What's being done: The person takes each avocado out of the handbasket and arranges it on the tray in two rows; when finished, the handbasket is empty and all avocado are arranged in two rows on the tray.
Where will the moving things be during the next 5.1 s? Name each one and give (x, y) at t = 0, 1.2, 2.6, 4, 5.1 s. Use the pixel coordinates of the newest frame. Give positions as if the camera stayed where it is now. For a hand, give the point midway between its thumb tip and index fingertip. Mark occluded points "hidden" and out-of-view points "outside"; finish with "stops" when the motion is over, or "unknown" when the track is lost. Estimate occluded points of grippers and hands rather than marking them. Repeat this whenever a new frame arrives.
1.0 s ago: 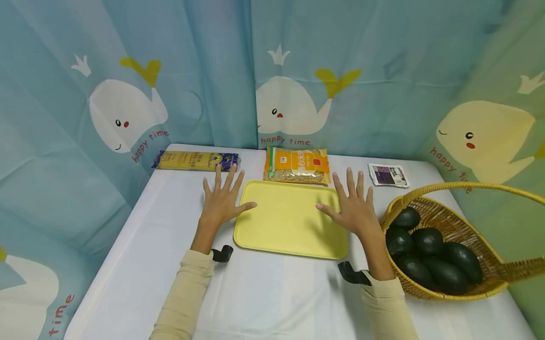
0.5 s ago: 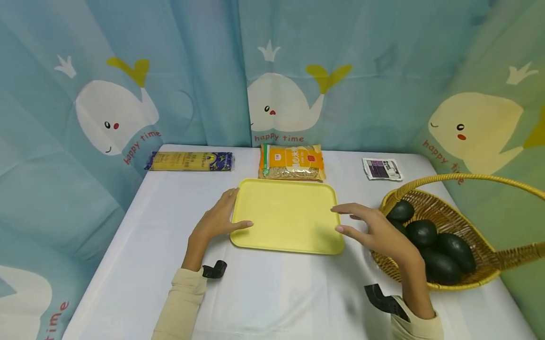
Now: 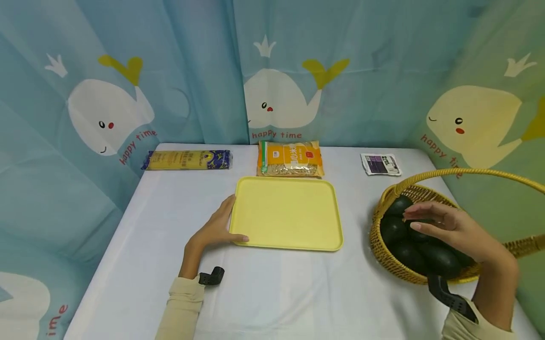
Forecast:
dark green avocado: (398, 206) (398, 206) (402, 205) (413, 202) (424, 204)
right hand: (422, 218) (418, 199) (414, 204) (432, 199) (439, 193)

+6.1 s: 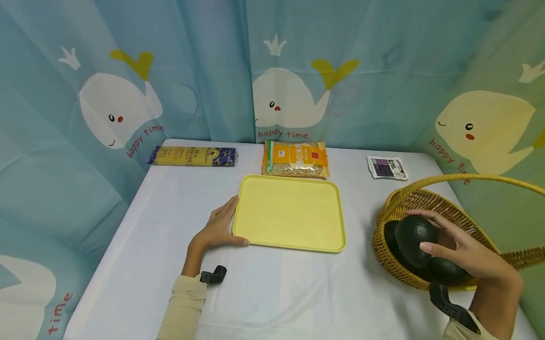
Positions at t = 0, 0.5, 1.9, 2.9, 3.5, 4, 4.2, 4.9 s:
dark green avocado: (416, 240) (378, 236) (292, 198) (261, 185) (251, 184) stops
right hand: (426, 226) (387, 227) (303, 189) (271, 178) (260, 178) (260, 174) stops

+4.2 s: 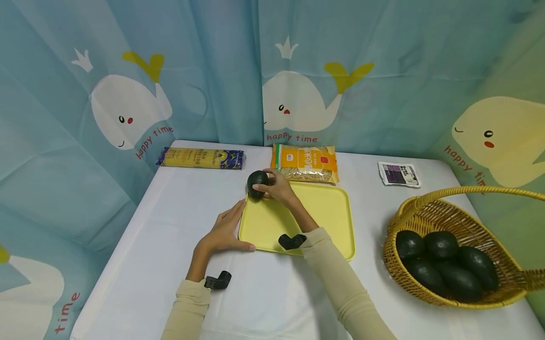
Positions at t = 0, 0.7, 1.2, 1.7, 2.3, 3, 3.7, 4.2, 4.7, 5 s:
right hand: (269, 178) (270, 177) (272, 177) (284, 171) (303, 162) (352, 188) (430, 227) (456, 218) (457, 223) (455, 226)

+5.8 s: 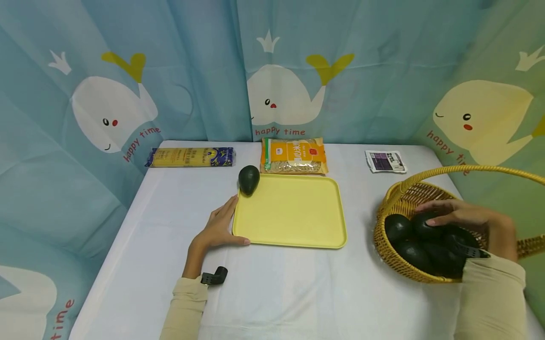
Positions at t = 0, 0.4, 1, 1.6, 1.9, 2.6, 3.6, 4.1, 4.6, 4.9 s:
dark green avocado: (427, 225) (426, 223) (424, 221) (431, 224) (429, 224) (430, 214) (438, 212) (442, 211) (434, 222) (428, 227)
right hand: (431, 217) (430, 213) (429, 210) (431, 219) (433, 219) (438, 205) unknown

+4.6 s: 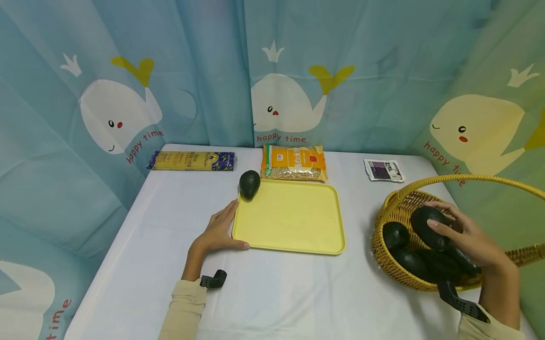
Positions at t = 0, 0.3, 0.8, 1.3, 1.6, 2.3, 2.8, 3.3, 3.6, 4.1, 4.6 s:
dark green avocado: (431, 228) (425, 232) (410, 238) (384, 236) (359, 224) (324, 202) (308, 195) (297, 190) (293, 188) stops
right hand: (439, 213) (435, 217) (419, 224) (389, 223) (366, 212) (332, 190) (316, 183) (305, 180) (301, 178) stops

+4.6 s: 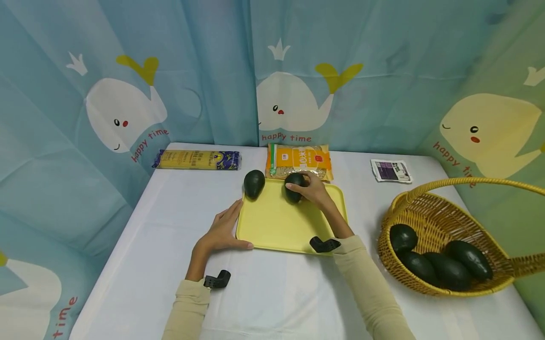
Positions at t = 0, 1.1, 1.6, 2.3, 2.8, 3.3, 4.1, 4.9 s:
right hand: (304, 177) (303, 178) (302, 178) (308, 174) (317, 168) (336, 179) (401, 224) (431, 218)

